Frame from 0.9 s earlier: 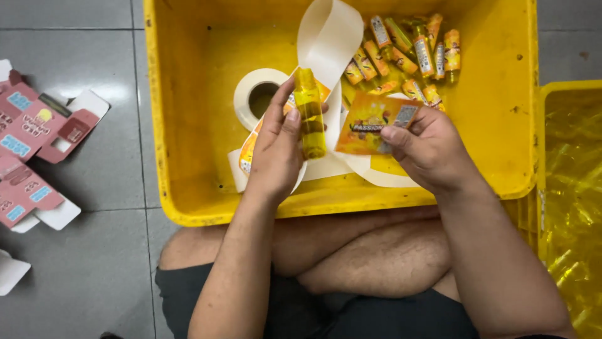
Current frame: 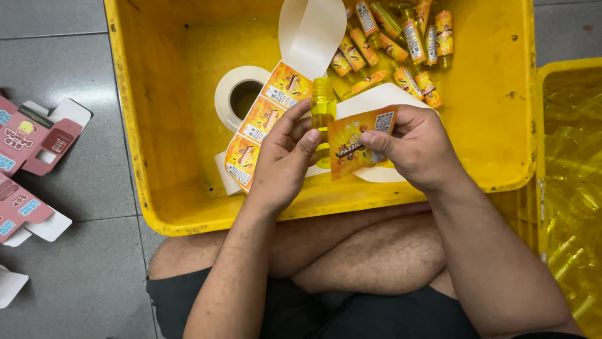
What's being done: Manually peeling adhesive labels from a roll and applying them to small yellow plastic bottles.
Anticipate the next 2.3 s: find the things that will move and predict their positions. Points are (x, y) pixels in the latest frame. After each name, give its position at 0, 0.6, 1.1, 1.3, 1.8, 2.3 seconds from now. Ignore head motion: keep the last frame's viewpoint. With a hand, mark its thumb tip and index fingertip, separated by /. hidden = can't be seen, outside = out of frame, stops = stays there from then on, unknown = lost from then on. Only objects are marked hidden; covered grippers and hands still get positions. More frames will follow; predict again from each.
left hand: (312, 135)/(309, 101) (310, 138)/(311, 106) (313, 137)/(315, 104) (314, 138)/(318, 103) (314, 139)/(317, 105) (316, 141)/(322, 107)

